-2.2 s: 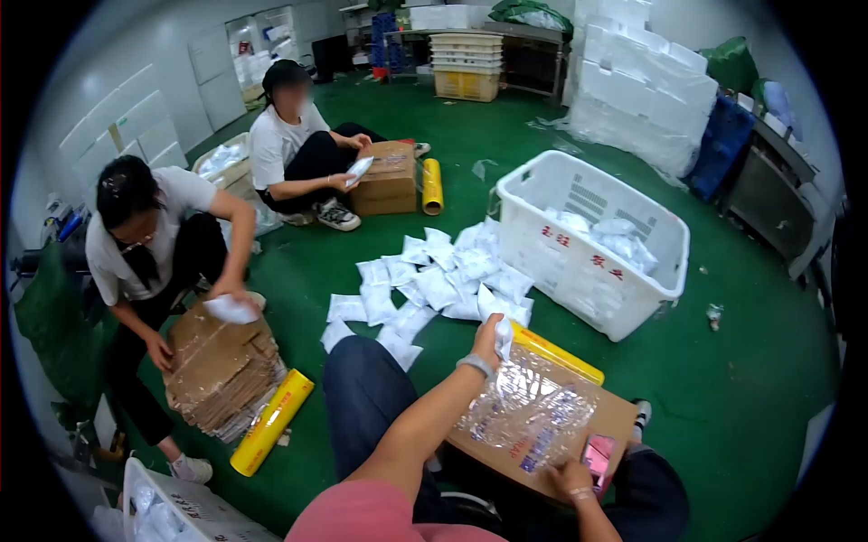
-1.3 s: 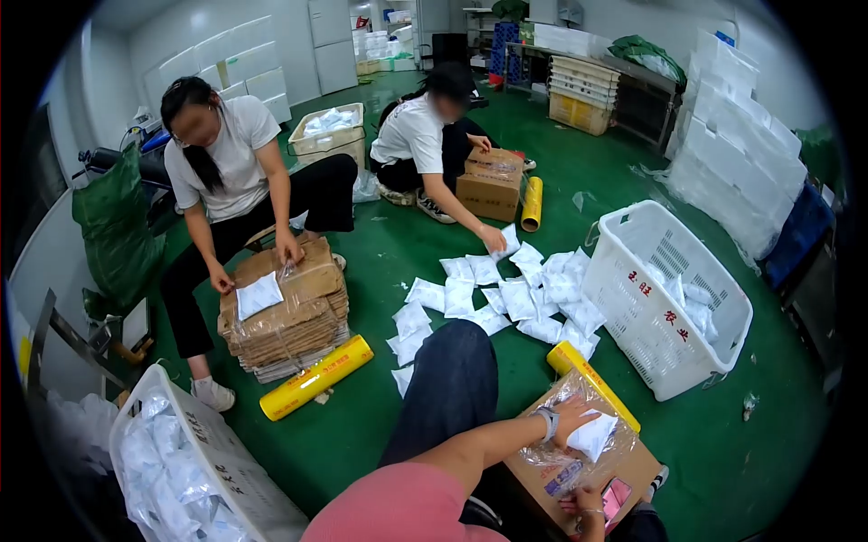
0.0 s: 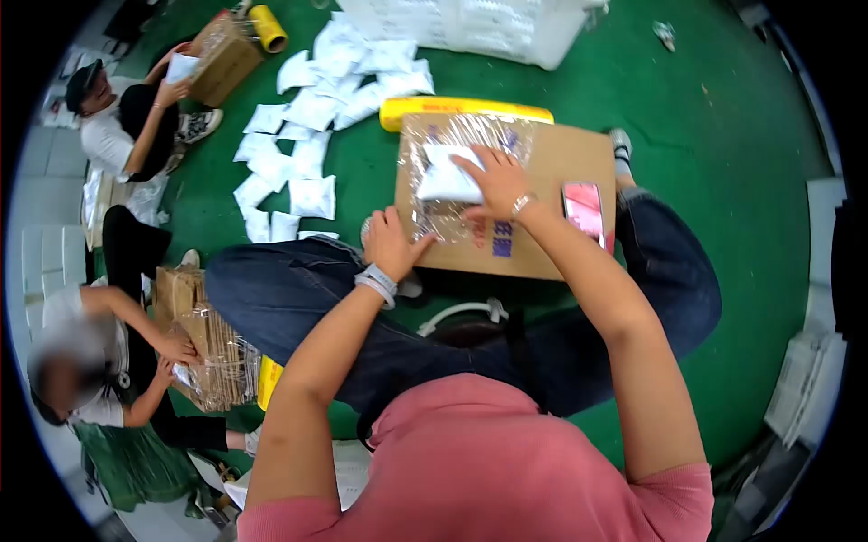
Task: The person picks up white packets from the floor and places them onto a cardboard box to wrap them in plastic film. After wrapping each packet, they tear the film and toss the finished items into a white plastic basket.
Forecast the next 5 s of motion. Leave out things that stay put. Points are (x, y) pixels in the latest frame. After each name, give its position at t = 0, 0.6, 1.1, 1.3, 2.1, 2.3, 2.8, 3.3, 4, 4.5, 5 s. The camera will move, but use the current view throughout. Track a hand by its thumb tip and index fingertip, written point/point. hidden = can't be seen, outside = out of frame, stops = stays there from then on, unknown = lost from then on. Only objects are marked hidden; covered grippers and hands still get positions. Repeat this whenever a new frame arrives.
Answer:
white packet: (450, 175) (469, 256) (483, 224) (478, 231) (468, 248) (500, 231) (507, 249) (388, 394) (473, 297) (481, 207) (507, 212)
yellow roll of plastic film: (465, 112) (489, 111) (485, 102) stops
left hand: (434, 236)/(399, 216) (429, 277)/(428, 284) (477, 187)/(466, 194) (477, 187)/(464, 194) (440, 195)/(441, 216) (491, 254)/(491, 198) (474, 270)/(506, 226) (331, 410)/(390, 385) (397, 267)/(373, 218) (430, 221)/(436, 180) (522, 277)/(494, 207)
right hand: (471, 214)/(458, 158) (488, 292)/(463, 243) (482, 243)/(484, 205) (496, 245)/(489, 201) (493, 227)/(499, 220) (496, 190)/(502, 192) (513, 172)/(510, 170) (505, 201)/(509, 182) (520, 276)/(484, 249) (539, 217)/(492, 191) (538, 215)/(489, 197)

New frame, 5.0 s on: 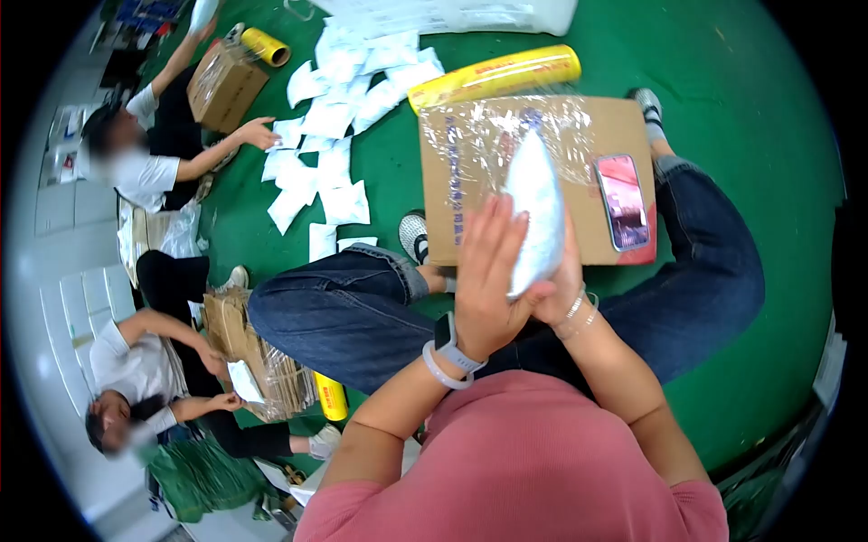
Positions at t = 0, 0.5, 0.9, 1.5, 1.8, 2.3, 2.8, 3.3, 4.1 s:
white packet: (534, 210) (560, 124) hidden hidden hidden hidden hidden hidden hidden
white packet: (345, 203) (353, 201) (338, 201) (477, 81) (547, 127) (540, 157) (524, 173) (537, 260) (510, 261)
left hand: (554, 285)/(517, 212) (352, 194)/(335, 225) (352, 187)/(333, 230) (481, 128)/(440, 78) (514, 164)/(519, 103) (518, 195)/(513, 146) (440, 237)/(434, 239) (521, 245)/(513, 238) (491, 218)/(490, 231)
right hand: (570, 206)/(516, 192) (595, 85)/(564, 102) outside (597, 179)/(604, 178) (613, 166)/(613, 156) (514, 189)/(507, 145) (538, 214)/(500, 171) (514, 257)/(488, 236) (546, 276)/(527, 228)

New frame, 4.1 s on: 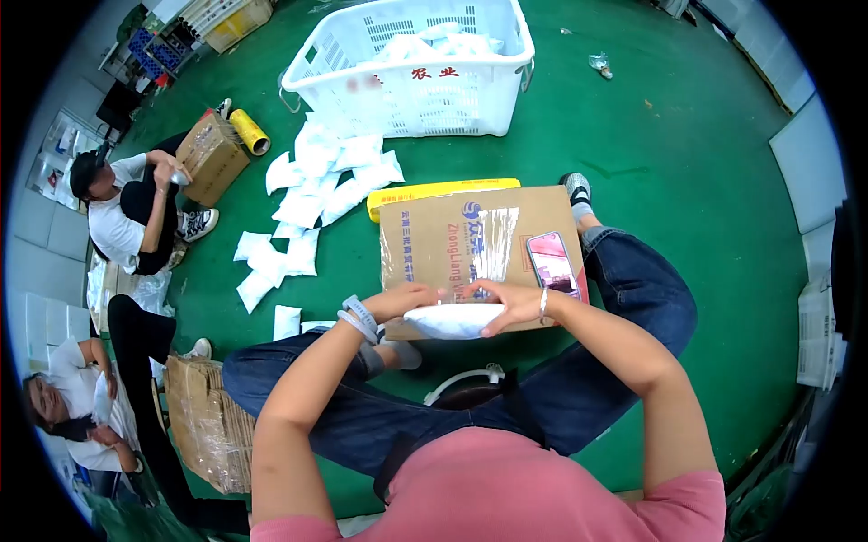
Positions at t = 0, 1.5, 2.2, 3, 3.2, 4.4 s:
white packet: (454, 320) (402, 417) (403, 394) (460, 270) (484, 277) (415, 308)
left hand: (438, 290)/(438, 303) (395, 428)/(426, 412) (340, 336)/(355, 348) (470, 305)/(419, 288) (474, 332)/(423, 289) (400, 269)/(407, 267)
right hand: (486, 331)/(468, 296) (472, 246)/(476, 230) (402, 328)/(404, 348) (507, 260)/(453, 252) (527, 252)/(478, 247) (419, 304)/(429, 287)

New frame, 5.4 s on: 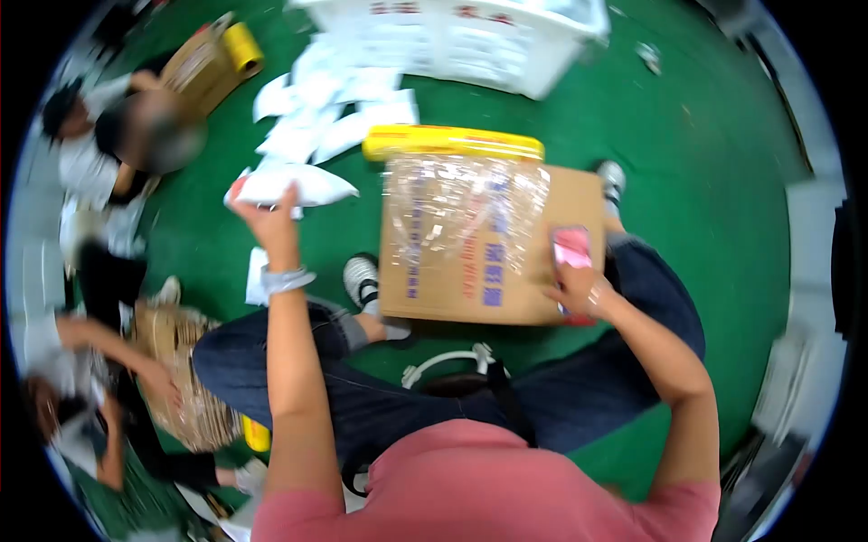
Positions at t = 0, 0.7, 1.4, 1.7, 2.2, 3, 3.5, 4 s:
white packet: (292, 187) (481, 205) (459, 206) (468, 207) (474, 326) (457, 270) (469, 310) (485, 281)
left hand: (294, 182)/(259, 174) (455, 227)/(437, 208) (415, 295)/(406, 274) (435, 259)/(428, 245) (461, 337)/(463, 323) (440, 234)/(436, 231) (480, 293)/(467, 294) (471, 311)/(481, 256)
right hand: (546, 294)/(562, 276) (577, 229)/(576, 238) (495, 238)/(452, 189) (498, 245)/(467, 187) (484, 346)/(458, 301) (480, 301)/(451, 249) (486, 329)/(472, 275) (476, 233)/(479, 226)

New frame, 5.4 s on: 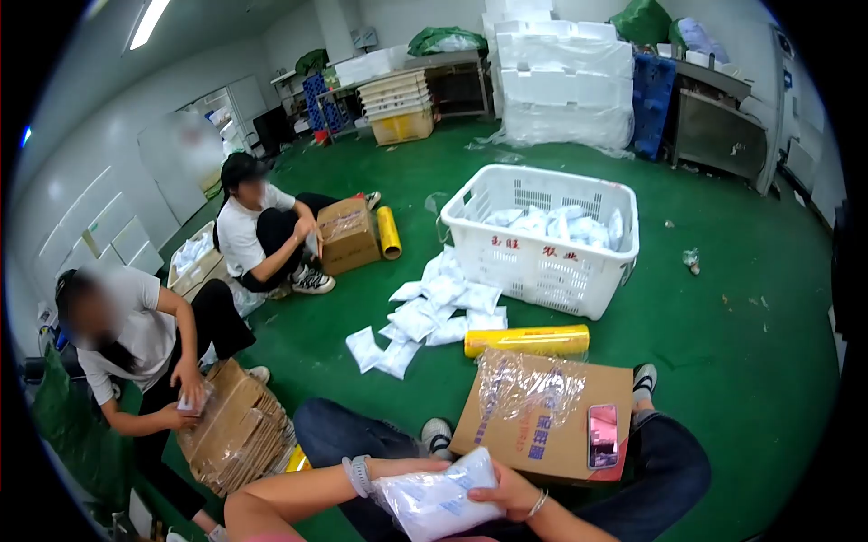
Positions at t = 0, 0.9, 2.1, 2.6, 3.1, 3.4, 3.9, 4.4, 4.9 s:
white packet: (439, 497) (521, 397) (578, 202) hidden hidden hidden hidden hidden hidden
white packet: hidden hidden (445, 286) (482, 297) (547, 386) (531, 387) (526, 416) (526, 439) (507, 438)
left hand: (443, 471)/(458, 492) (520, 414)/(510, 396) (448, 307)/(443, 274) (465, 322)/(473, 289) (526, 414)/(545, 370) (519, 420)/(520, 385) (474, 429)/(465, 433) (521, 414)/(513, 419) (510, 411)/(506, 416)
right hand: (465, 495)/(461, 466) (590, 403)/(552, 383) (596, 251)/(591, 259) (576, 419)/(594, 423) (607, 404)/(600, 408) (538, 407)/(536, 373) (536, 447)/(532, 401) (517, 435)/(512, 425) (532, 455)/(521, 411)

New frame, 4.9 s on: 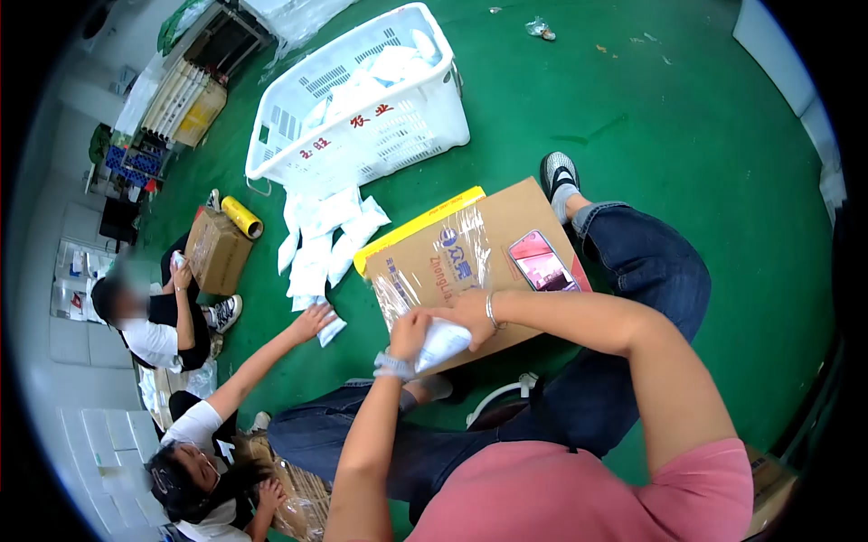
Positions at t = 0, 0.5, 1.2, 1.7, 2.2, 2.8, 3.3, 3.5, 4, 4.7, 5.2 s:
white packet: (441, 343) (458, 339) (475, 385) (371, 470) (400, 420) (409, 351) (405, 282) (362, 142) hidden hidden hidden
white packet: hidden hidden hidden hidden hidden hidden hidden hidden (341, 201) (436, 248) (434, 279)
left hand: (425, 313)/(428, 318) (431, 318)/(418, 313) (450, 422)/(456, 362) (343, 493)/(395, 460) (345, 416)/(357, 402) (390, 359)/(398, 341) (413, 320)/(400, 300) (348, 256)/(337, 252) (332, 218)/(337, 189) (429, 279)/(412, 228) (434, 311)/(413, 274)
right hand: (476, 346)/(432, 309) (458, 328)/(447, 314) (451, 283)/(450, 274) (437, 362)/(424, 334) (400, 390)/(397, 378) (439, 292)/(409, 309) (408, 281)/(419, 271) (358, 132)/(375, 135) (478, 282)/(490, 283) (499, 297)/(512, 304) (429, 309)/(413, 283)

